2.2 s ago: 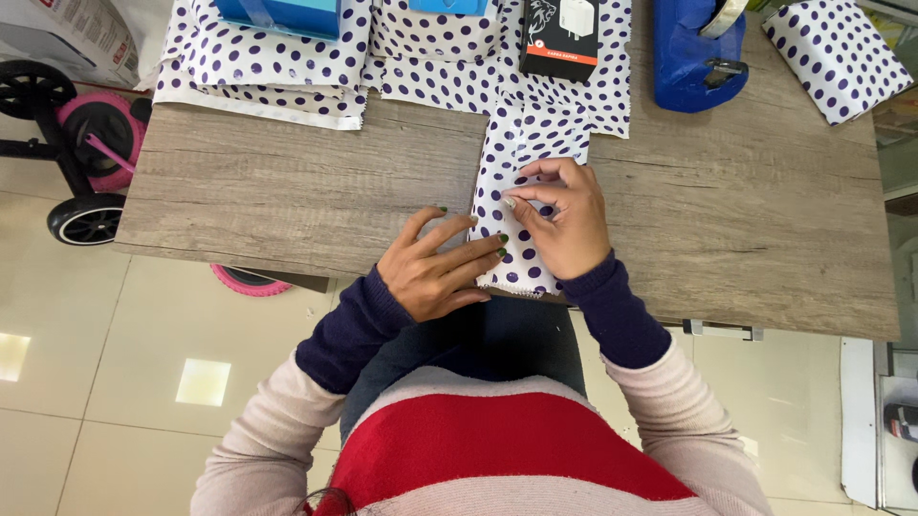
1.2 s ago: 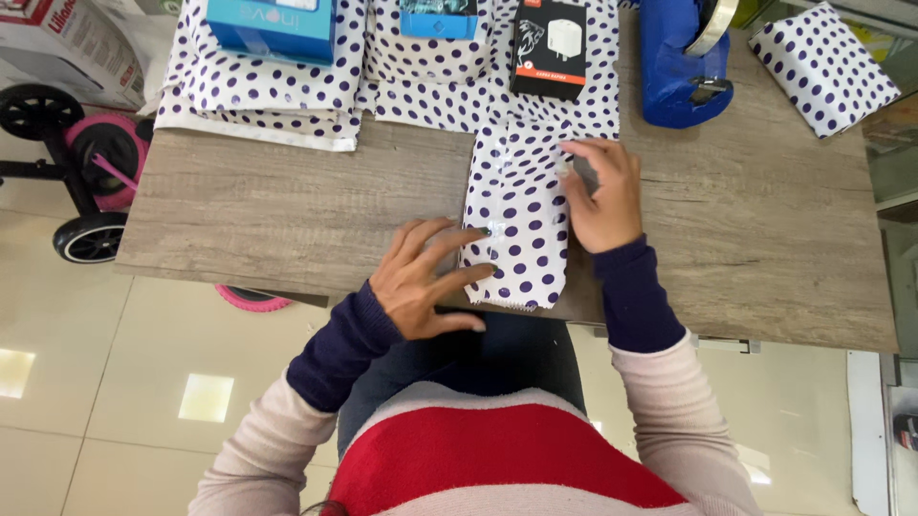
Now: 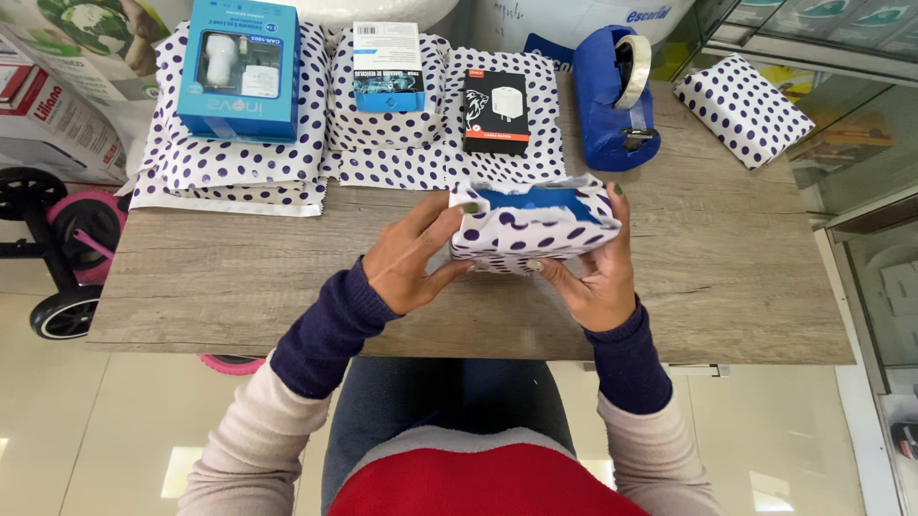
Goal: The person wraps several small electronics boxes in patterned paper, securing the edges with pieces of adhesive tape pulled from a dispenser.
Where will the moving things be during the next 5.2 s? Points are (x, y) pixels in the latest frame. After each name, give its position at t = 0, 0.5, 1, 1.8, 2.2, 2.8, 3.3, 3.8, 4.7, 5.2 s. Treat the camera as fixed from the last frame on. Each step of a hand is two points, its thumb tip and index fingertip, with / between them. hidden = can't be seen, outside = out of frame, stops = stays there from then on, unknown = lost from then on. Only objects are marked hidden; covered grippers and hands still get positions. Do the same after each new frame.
box wrapped in polka-dot paper: (531, 226) (516, 242) (521, 242) (527, 243) (521, 245) (526, 246) (526, 245) (517, 231) (506, 222) (509, 220)
left hand: (467, 259)/(472, 201) (481, 265)/(476, 235) (514, 268)/(496, 239) (518, 255)/(510, 219) (517, 277)/(478, 225) (508, 235)/(489, 237) (498, 231)/(503, 214) (467, 180)/(491, 174) (444, 170)/(451, 166) (453, 166)/(452, 163)
right hand: (543, 257)/(619, 185) (530, 267)/(565, 234) (557, 268)/(570, 212) (542, 262)/(602, 206) (530, 272)/(556, 262) (560, 229)/(615, 199) (557, 250)/(572, 206) (519, 248)/(588, 146) (542, 277)/(545, 206) (546, 265)/(558, 231)

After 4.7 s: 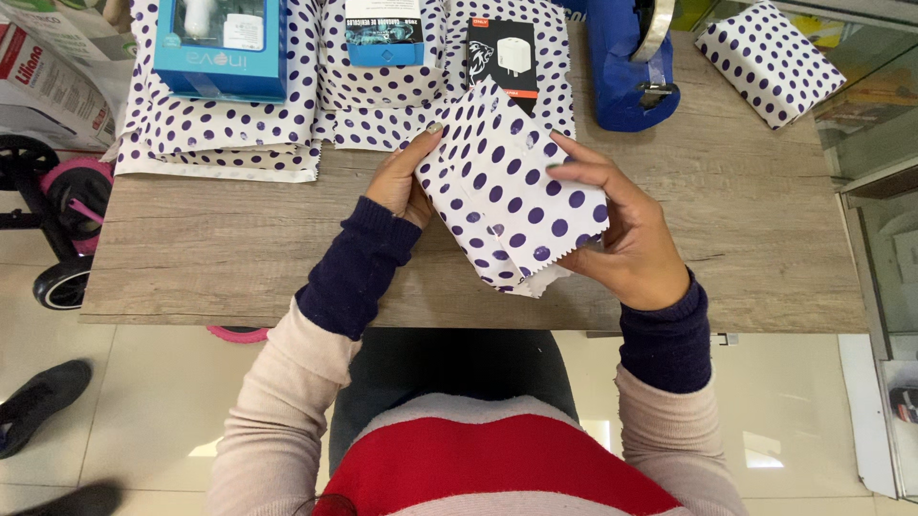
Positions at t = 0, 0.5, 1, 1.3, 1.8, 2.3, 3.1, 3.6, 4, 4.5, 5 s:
box wrapped in polka-dot paper: (511, 191) (514, 189) (512, 186) (508, 183) (503, 187) (500, 192) (505, 193) (490, 225) (509, 244) (531, 242) (531, 242)
left hand: (444, 134)/(452, 130) (453, 129)/(452, 126) (453, 118)/(446, 119) (449, 118)/(443, 118) (444, 124)/(441, 120) (445, 129)/(440, 124) (450, 128)/(446, 118) (466, 149)/(464, 132) (505, 175)/(487, 167) (586, 152)/(572, 118) (625, 110)/(624, 90)
right hand: (549, 250)/(554, 173) (552, 237)/(566, 200) (550, 231)/(564, 200) (545, 227)/(562, 201) (544, 243)/(551, 199) (535, 245)/(542, 201) (536, 243)/(553, 218) (568, 305)/(569, 207) (579, 251)/(584, 200) (663, 67)/(651, 78) (648, 87)/(654, 82)

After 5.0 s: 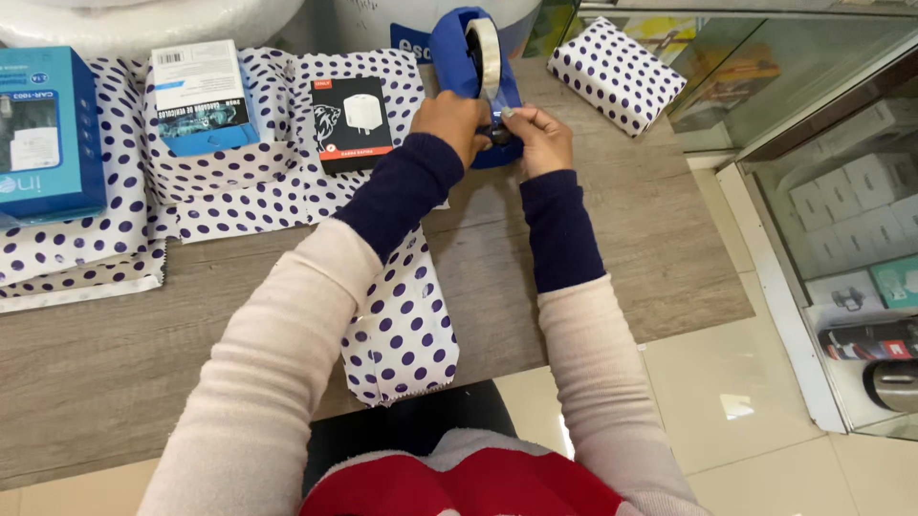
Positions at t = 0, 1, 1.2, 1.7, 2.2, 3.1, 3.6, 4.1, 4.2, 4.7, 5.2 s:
piece of clear tape: hidden (507, 126) (509, 128) (510, 126) (510, 126) (428, 163) (408, 183) (414, 199) (414, 199) (416, 205) (474, 188)
left hand: (486, 141)/(481, 122) (494, 122)/(477, 126) (511, 109)/(478, 125) (510, 111)/(480, 126) (509, 115)/(484, 125) (419, 168)/(419, 160) (400, 173)/(401, 169) (411, 206)/(416, 196) (410, 207)/(415, 197) (407, 212)/(415, 202) (376, 217)/(356, 169)
right hand: (503, 116)/(508, 110) (508, 131)/(509, 155) (505, 133)/(505, 150) (502, 129)/(507, 153) (510, 138)/(515, 151) (435, 162)/(427, 169) (437, 178)/(445, 155) (408, 197)/(416, 178) (408, 196)/(417, 182) (409, 196)/(422, 192) (462, 189)/(475, 189)

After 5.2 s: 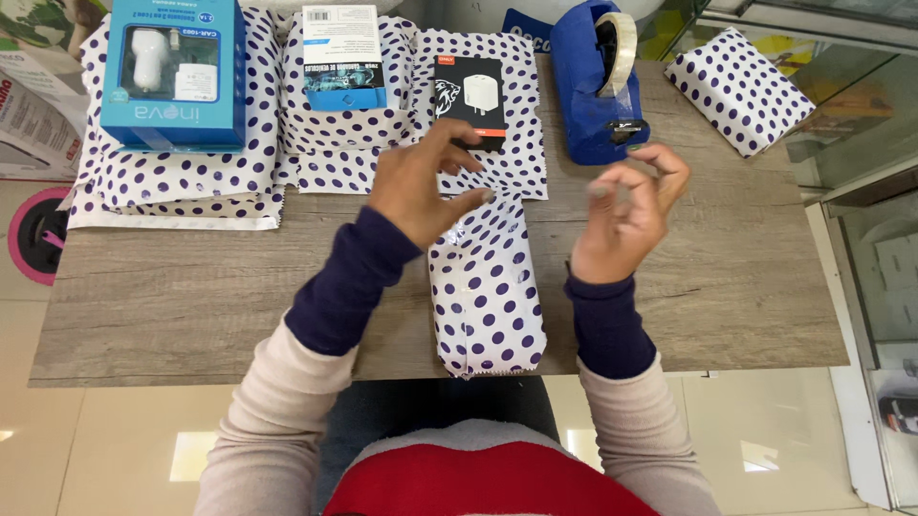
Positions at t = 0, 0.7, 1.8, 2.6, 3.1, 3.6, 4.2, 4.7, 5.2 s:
box wrapped in polka-dot paper: (485, 284) (489, 284) (498, 248) (483, 278) (487, 288) (496, 294) (497, 264) (495, 261) (478, 274)
piece of clear tape: (597, 186) (567, 160) (674, 176) (613, 206) (613, 199) (647, 179) (545, 131) (537, 120) (518, 216)
left hand: (482, 200)/(475, 149) (468, 243)/(427, 216) (447, 286)/(399, 228) (464, 334)/(450, 270) (461, 288)/(437, 278) (453, 307)/(446, 283) (479, 295)/(457, 253) (490, 301)/(477, 285) (485, 303)/(484, 295)
right hand: (589, 185)/(592, 187) (495, 239)/(568, 170) (536, 282)/(685, 192) (498, 310)/(621, 232) (509, 284)/(622, 221) (521, 261)/(649, 207) (511, 238)/(565, 144) (511, 228)/(557, 133) (531, 257)/(532, 262)

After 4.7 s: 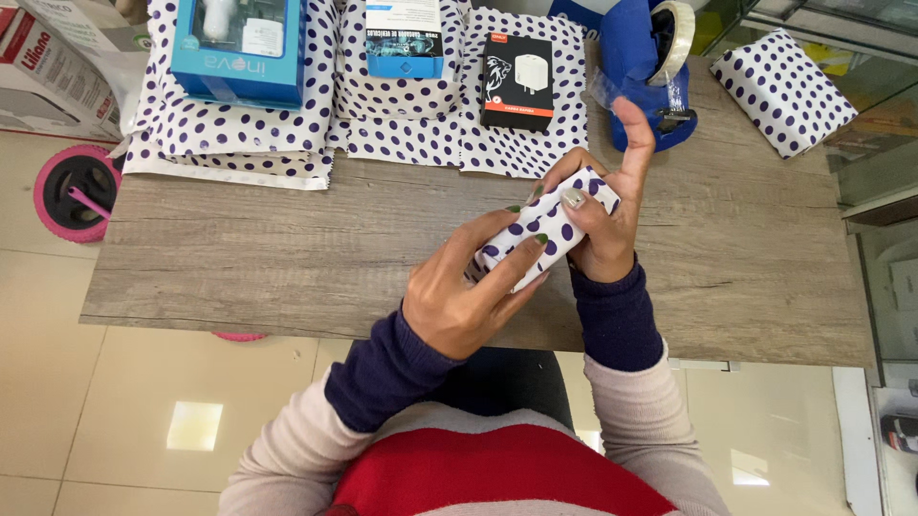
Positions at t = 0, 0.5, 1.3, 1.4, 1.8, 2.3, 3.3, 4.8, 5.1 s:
box wrapped in polka-dot paper: (545, 229) (526, 241) (522, 239) (524, 239) (534, 234) (535, 233) (523, 210) (560, 242) (548, 251)
piece of clear tape: (604, 90) (584, 179) (568, 200) (565, 200) (560, 199) hidden hidden hidden hidden
left hand: (544, 263)/(536, 245) (539, 265)/(541, 256) (542, 264)/(547, 257) (543, 265)/(546, 256) (541, 265)/(544, 252) (537, 264)/(534, 223) (447, 151)/(447, 155) (538, 305)/(518, 233) (543, 283)/(528, 227)
right hand: (567, 195)/(619, 107) (595, 219)/(592, 227) (561, 200)/(572, 217) (557, 201)/(573, 217) (553, 195)/(586, 175) (548, 196)/(582, 166) (579, 289)/(606, 192) (569, 268)/(638, 237) (561, 269)/(608, 244)

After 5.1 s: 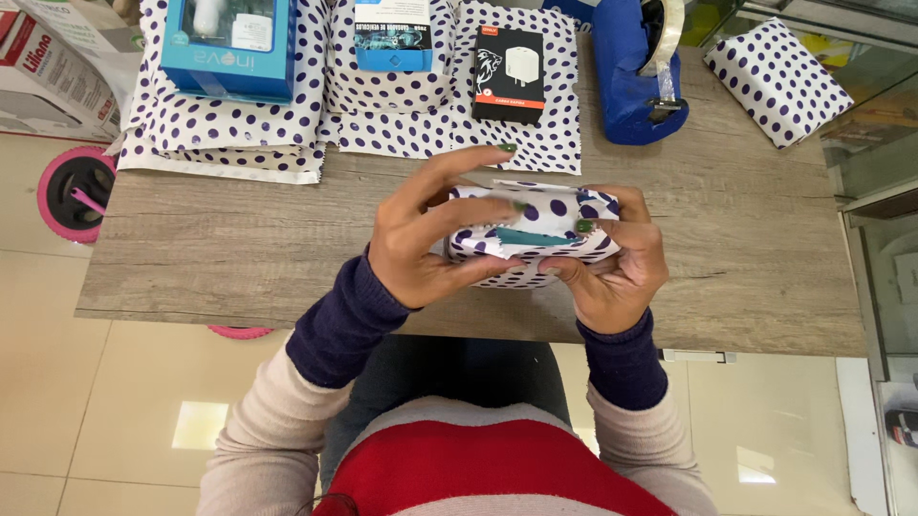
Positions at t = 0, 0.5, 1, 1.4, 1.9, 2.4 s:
box wrapped in polka-dot paper: (531, 234) (519, 248) (523, 241) (520, 241) (523, 246) (487, 200)
left hand: (525, 265)/(507, 207) (519, 262)/(505, 240) (522, 257)/(508, 247) (509, 223)/(497, 176) (498, 231)/(501, 222) (509, 281)/(500, 290)
right hand: (546, 253)/(591, 227) (541, 256)/(579, 243) (539, 251)/(569, 240) (554, 227)/(600, 199) (574, 226)/(555, 212) (578, 242)/(566, 178)

